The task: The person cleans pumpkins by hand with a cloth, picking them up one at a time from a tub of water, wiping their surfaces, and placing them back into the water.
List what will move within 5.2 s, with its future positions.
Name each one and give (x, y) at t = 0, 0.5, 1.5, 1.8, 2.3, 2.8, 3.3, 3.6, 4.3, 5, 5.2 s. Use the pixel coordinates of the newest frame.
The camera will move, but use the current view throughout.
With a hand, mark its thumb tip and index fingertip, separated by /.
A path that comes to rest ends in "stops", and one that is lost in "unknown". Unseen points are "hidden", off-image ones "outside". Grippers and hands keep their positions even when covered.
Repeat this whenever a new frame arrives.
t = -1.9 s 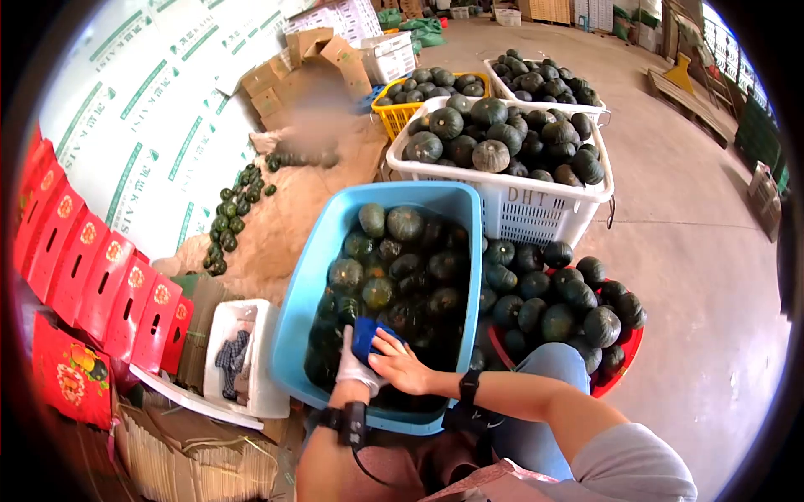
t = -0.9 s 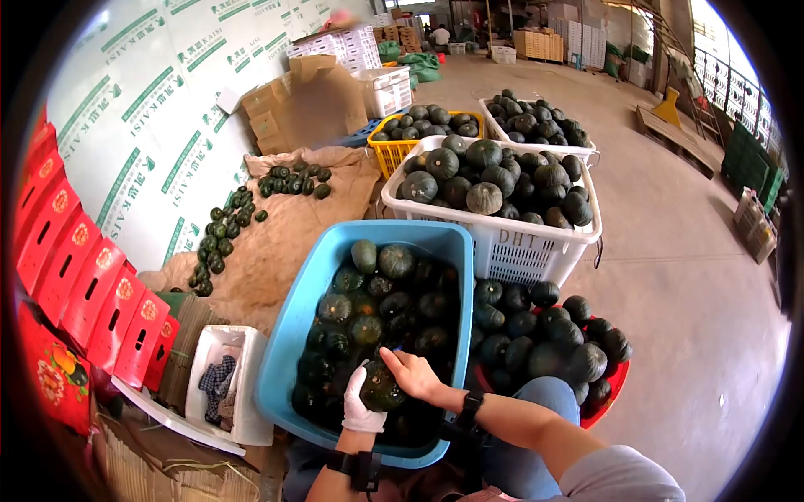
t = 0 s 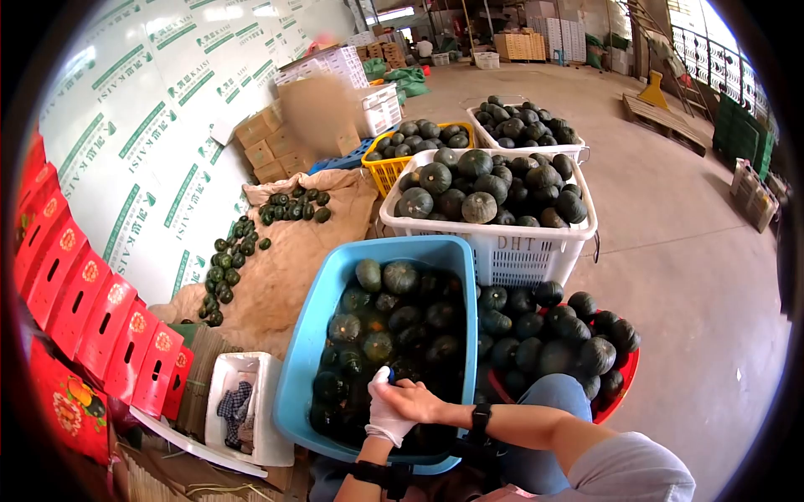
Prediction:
blue cloth: (391, 375) (385, 375) (372, 373) (395, 354) (407, 349) (408, 362) (385, 374) (415, 391) (418, 375) (371, 375) (386, 362)
dark green pumpkin: (394, 394) (396, 378) (376, 389) (385, 379) (395, 375) (374, 381) (368, 385) (374, 390) hidden hidden hidden
dark green pumpkin: hidden hidden hidden hidden hidden hidden hidden hidden (332, 385) (365, 388) (380, 393)
left hand: (423, 392)/(386, 363) (389, 369)/(350, 365) (362, 372)/(367, 373) (389, 380)/(358, 365) (391, 380)/(378, 355) (386, 388)/(360, 359) (381, 390)/(352, 368) (393, 400)/(358, 371) (317, 370)/(314, 381) (352, 365)/(358, 369) (362, 370)/(368, 364)
right hand: (385, 397)/(375, 386) (419, 351)/(388, 362) (380, 389)/(376, 381) (403, 346)/(385, 346) (411, 339)/(390, 352) (410, 349)/(404, 352) (399, 381)/(389, 376) (408, 385)/(400, 381) (393, 361)/(403, 366) (369, 376)/(362, 378) (379, 366)/(374, 371)

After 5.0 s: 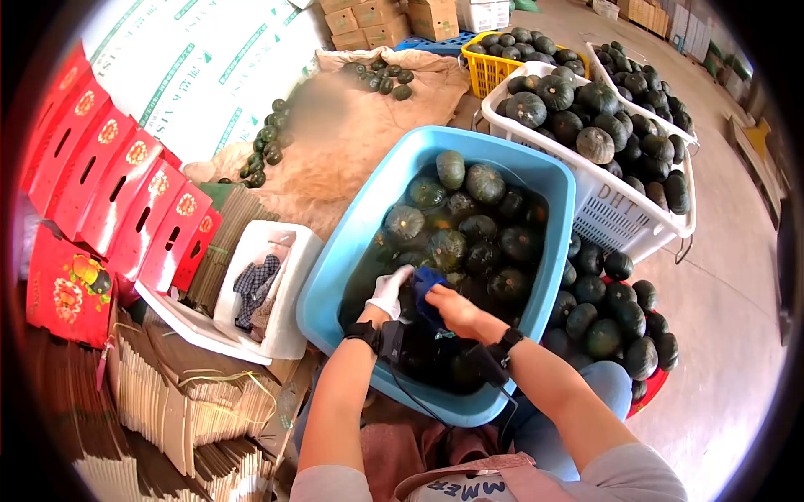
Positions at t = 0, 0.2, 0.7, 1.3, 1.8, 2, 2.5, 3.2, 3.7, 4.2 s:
blue cloth: (428, 289) (456, 282) (447, 315) (467, 292) (483, 280) (437, 316) (472, 294) (485, 305) hidden hidden
dark green pumpkin: (410, 296) (434, 315) (419, 306) (454, 317) (442, 321) (420, 321) (458, 332) (447, 324) (458, 310) (473, 354)
left hand: (405, 267)/(408, 272) (423, 282)/(429, 275) (402, 276)/(433, 270) (465, 330)/(451, 280) (413, 294)/(435, 285) (400, 294)/(425, 286) (462, 319)/(455, 295) (455, 334)/(430, 282) (478, 317)/(427, 292) (478, 379)/(472, 312)
right hand: (426, 290)/(415, 289) (447, 286)/(435, 287) (450, 318)/(440, 319) (457, 297)/(448, 288) (460, 284)/(454, 286) (432, 350)/(431, 332) (484, 267)/(445, 287) (448, 339)/(465, 313) (496, 287)/(456, 290) (499, 296)/(454, 324)

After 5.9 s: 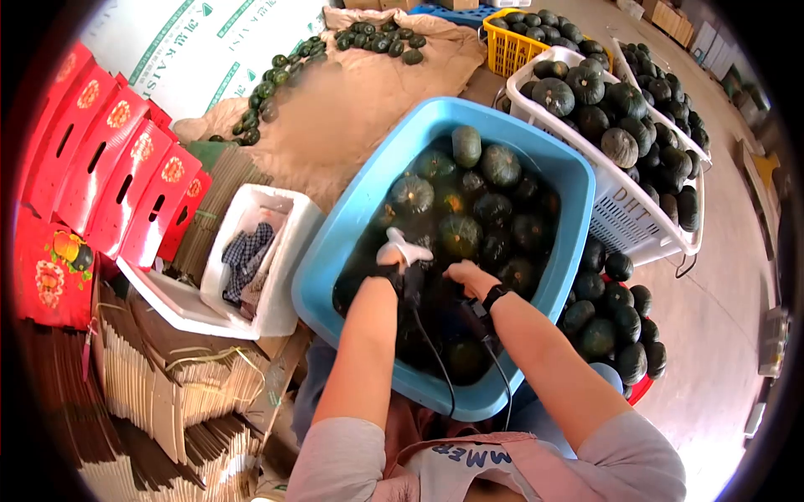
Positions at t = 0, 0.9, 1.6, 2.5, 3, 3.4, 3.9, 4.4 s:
blue cloth: hidden (436, 259) (449, 265) (438, 264) (451, 261) (480, 259) (470, 259) (455, 263)
dark green pumpkin: (412, 261) (420, 273) (419, 281) (410, 252) (437, 258) (464, 256) (453, 268) (430, 273)
left hand: (428, 253)/(394, 228) (408, 247)/(427, 253) (423, 244)/(437, 244) (388, 226)/(415, 231) (448, 274)/(442, 215) (483, 270)/(455, 221) (473, 260)/(459, 233) (435, 239)/(430, 240)
right hand: (443, 269)/(449, 273) (443, 276)/(439, 267) (441, 296)/(436, 292) (436, 264)/(436, 245) (449, 253)/(456, 237) (491, 232)/(469, 230) (477, 231)/(461, 231) (454, 248)/(450, 235)

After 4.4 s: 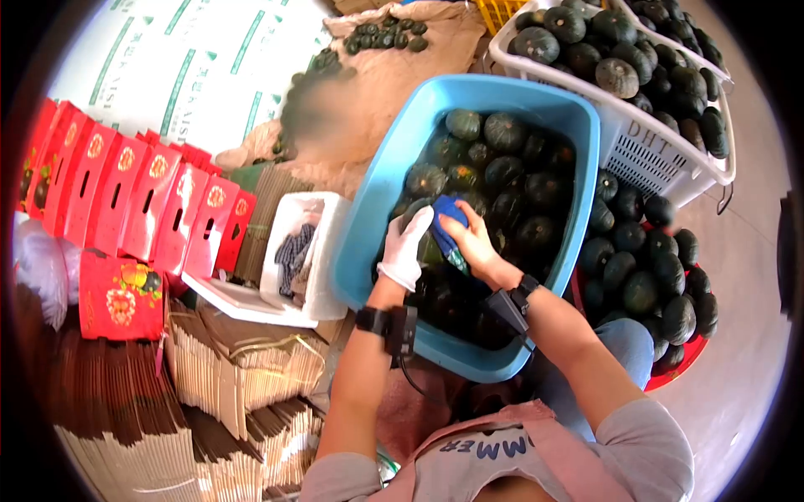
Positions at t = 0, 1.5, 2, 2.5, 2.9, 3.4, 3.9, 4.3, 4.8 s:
blue cloth: (450, 226) (448, 234) (417, 242) (443, 249) (450, 268) (450, 245) (451, 219) (460, 261) (461, 249)
dark green pumpkin: hidden (415, 253) (401, 253) (417, 239) (418, 255) (432, 236) (412, 240) (429, 240) (432, 247)
left hand: (423, 206)/(425, 208) (400, 227)/(418, 232) (396, 226)/(392, 225) (437, 252)/(407, 209) (424, 249)/(415, 233) (460, 238)/(404, 221) (422, 224)/(395, 225) (429, 236)/(406, 210) (446, 258)/(426, 224)
right hand: (440, 211)/(445, 201) (440, 216)/(428, 233) (413, 258)/(408, 233) (429, 222)/(415, 233) (432, 230)/(440, 235) (470, 211)/(436, 214) (425, 244)/(428, 230) (452, 207)/(423, 222) (455, 207)/(430, 221)

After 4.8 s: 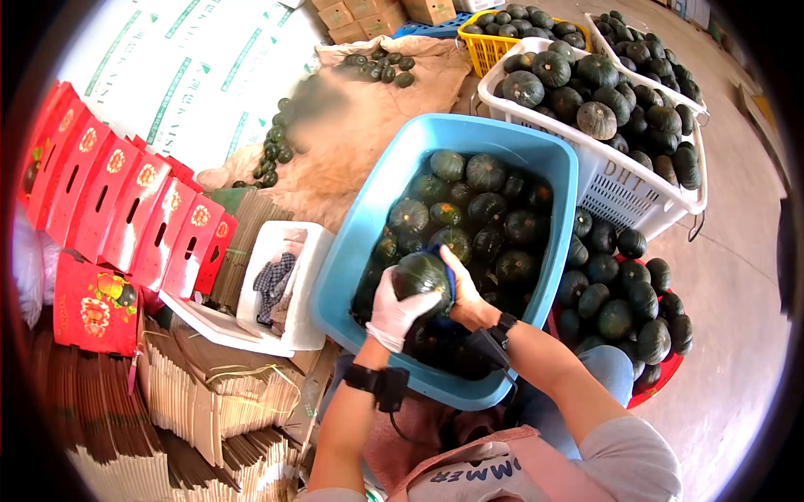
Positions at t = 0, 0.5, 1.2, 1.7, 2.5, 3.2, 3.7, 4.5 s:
blue cloth: (447, 284) (438, 335) hidden hidden (412, 272) (404, 254) (426, 299) (438, 308)
dark green pumpkin: (421, 281) (386, 287) hidden hidden hidden hidden hidden hidden
green pumpkin with yellowish mottling: (450, 245) (450, 245) (450, 245) (424, 245) (399, 289) (388, 291) (388, 281) (404, 278)
left hand: (435, 292)/(415, 259) (388, 277)/(381, 274) (462, 263)/(453, 231) (430, 239)/(418, 222) (387, 257)/(399, 256) (361, 257)/(385, 259) (394, 275)/(380, 249) (370, 269)/(399, 260)
right hand: (443, 244)/(418, 257) (414, 305)/(417, 310) (436, 298)/(426, 303) (449, 250)/(426, 260) (403, 281)/(400, 259) (404, 279)/(396, 263) (409, 275)/(411, 273) (418, 249)/(411, 250)

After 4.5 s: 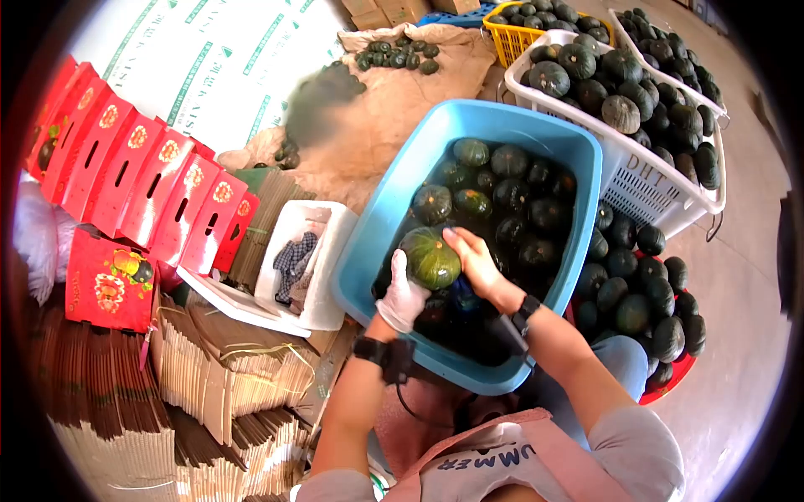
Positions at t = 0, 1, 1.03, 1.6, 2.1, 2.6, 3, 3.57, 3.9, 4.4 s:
blue cloth: (462, 289) (462, 248) (461, 247) (467, 249) (462, 278) (455, 230) (468, 276) (467, 259) (466, 250) (420, 255)
green pumpkin with yellowish mottling: (430, 257) (450, 272) (449, 271) (450, 266) (429, 246) (436, 272) (371, 167) hidden hidden hidden
dark green pumpkin: hidden hidden hidden hidden hidden hidden hidden (441, 242) (438, 257) (402, 262)
left hand: (397, 247)/(426, 239) (451, 248)/(448, 239) (450, 246)/(446, 238) (451, 240)/(451, 233) (458, 253)/(434, 221) (445, 269)/(434, 249) (374, 186)/(381, 176) (443, 280)/(442, 255) (449, 267)/(429, 252) (383, 237)/(408, 237)
right hand: (446, 228)/(438, 230) (457, 229)/(440, 233) (457, 229)/(440, 235) (465, 229)/(448, 231) (460, 229)/(436, 232) (445, 246)/(445, 248) (464, 222)/(474, 237) (463, 293)/(463, 293) (461, 247)/(463, 251) (431, 258)/(420, 251)

